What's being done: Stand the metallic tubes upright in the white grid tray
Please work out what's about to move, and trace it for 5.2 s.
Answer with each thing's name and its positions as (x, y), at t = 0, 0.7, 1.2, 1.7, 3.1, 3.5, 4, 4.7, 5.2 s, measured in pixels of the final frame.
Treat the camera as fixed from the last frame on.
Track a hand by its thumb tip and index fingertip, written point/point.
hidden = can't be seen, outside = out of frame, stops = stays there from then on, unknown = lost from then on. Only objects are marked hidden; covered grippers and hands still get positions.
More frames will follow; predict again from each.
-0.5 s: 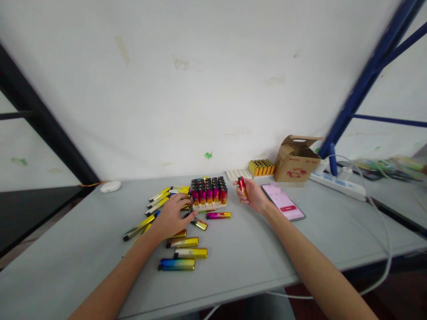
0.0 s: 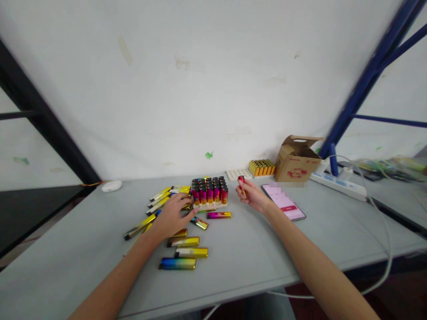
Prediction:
red and gold metallic tube: (242, 186) (250, 186) (250, 185) (247, 186) (244, 178) (224, 191) (223, 194) stops
left hand: (197, 209)/(194, 206) (197, 207)/(195, 206) (196, 206)/(195, 206) (196, 206)/(195, 206) (194, 205)/(193, 205) (195, 207)/(191, 203) (191, 207)/(188, 200) (182, 205)/(185, 202) (184, 204)/(186, 203)
right hand: (239, 180)/(240, 186) (250, 173)/(251, 190) (249, 176)/(252, 190) (247, 174)/(248, 191) (242, 176)/(241, 178) (227, 192)/(226, 187) (221, 199)/(219, 194) (231, 188)/(230, 182) (220, 219)/(215, 216)

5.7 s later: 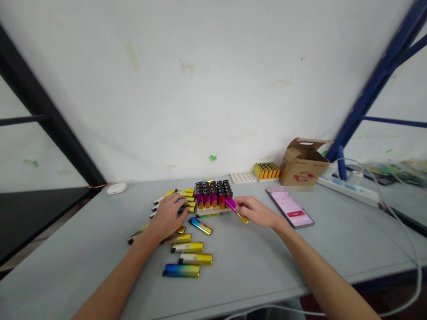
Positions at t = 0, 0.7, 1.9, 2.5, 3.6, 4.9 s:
white grid tray of tubes: (213, 198) (213, 198) (213, 198) (213, 198) (213, 198) (244, 209)
magenta and gold metallic tube: (236, 211) (239, 198) (249, 193) (248, 186) (241, 196) hidden
left hand: (187, 207)/(189, 206) (189, 207)/(191, 206) (189, 204)/(187, 192) (188, 206)/(189, 204) (184, 203)/(184, 196) (234, 223)/(230, 199)
right hand: (236, 211)/(239, 215) (237, 190)/(235, 197) (247, 184)/(251, 199) (246, 183)/(245, 190) (238, 197)/(236, 194) unknown

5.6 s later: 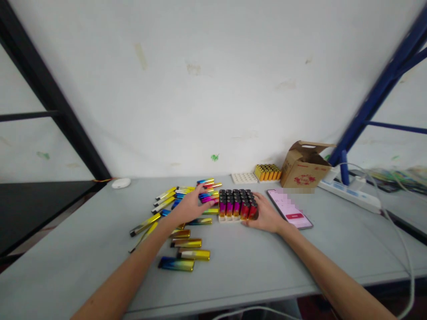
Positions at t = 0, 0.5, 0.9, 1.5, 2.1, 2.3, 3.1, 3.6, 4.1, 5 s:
white grid tray of tubes: (238, 206) (227, 206) (228, 205) (228, 204) (225, 207) stops
red and gold metallic tube: (205, 188) (205, 188) (205, 184) (192, 187) (214, 189) (246, 180) (256, 186) (252, 186) (251, 186) (228, 204)
left hand: (213, 202)/(210, 186) (205, 186)/(205, 185) (201, 187)/(205, 184) (189, 183)/(188, 174) (210, 199)/(204, 182) (215, 213)/(207, 183) (213, 223)/(210, 197) stops
right hand: (243, 223)/(241, 199) (235, 222)/(230, 199) (234, 222)/(229, 200) (238, 209)/(242, 182) (217, 195)/(212, 189) (241, 181)/(237, 180) (253, 176)/(255, 190) (250, 179)/(251, 189) (249, 178)/(250, 189) (232, 205)/(230, 200)

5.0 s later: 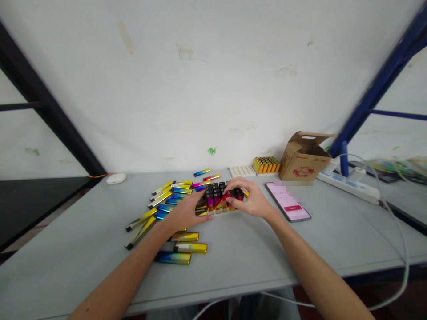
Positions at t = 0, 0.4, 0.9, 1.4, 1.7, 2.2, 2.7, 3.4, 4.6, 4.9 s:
red and gold metallic tube: (212, 177) (212, 177) (212, 177) (212, 177) (212, 177) (212, 176) (207, 181) (204, 173) (256, 171) (256, 172)
left hand: (211, 217)/(209, 192) (212, 217)/(210, 193) (212, 217)/(211, 193) (211, 218)/(209, 192) (206, 200)/(206, 185) (212, 179)/(213, 177) (206, 183)/(208, 182) (203, 176)/(199, 164) (214, 218)/(212, 193) (214, 217)/(211, 197)
right hand: (228, 199)/(226, 193) (229, 203)/(225, 198) (230, 203)/(227, 202) (227, 202)/(224, 188) (246, 171)/(238, 175) (239, 180)/(233, 184) (232, 209)/(231, 192) (240, 178)/(237, 171) (253, 171)/(251, 167) (256, 167)/(251, 171)

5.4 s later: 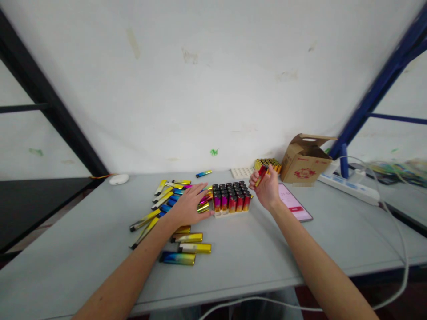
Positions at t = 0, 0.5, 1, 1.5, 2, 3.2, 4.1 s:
red and gold metallic tube: (260, 176) (260, 179) (260, 180) (258, 180) (258, 179) (227, 201) (225, 202)
right hand: (269, 162)/(259, 176) (264, 165)/(262, 183) (261, 169)/(259, 184) (258, 169)/(257, 183) (257, 169)/(256, 182) (228, 203)/(225, 195) (228, 204)/(224, 197)

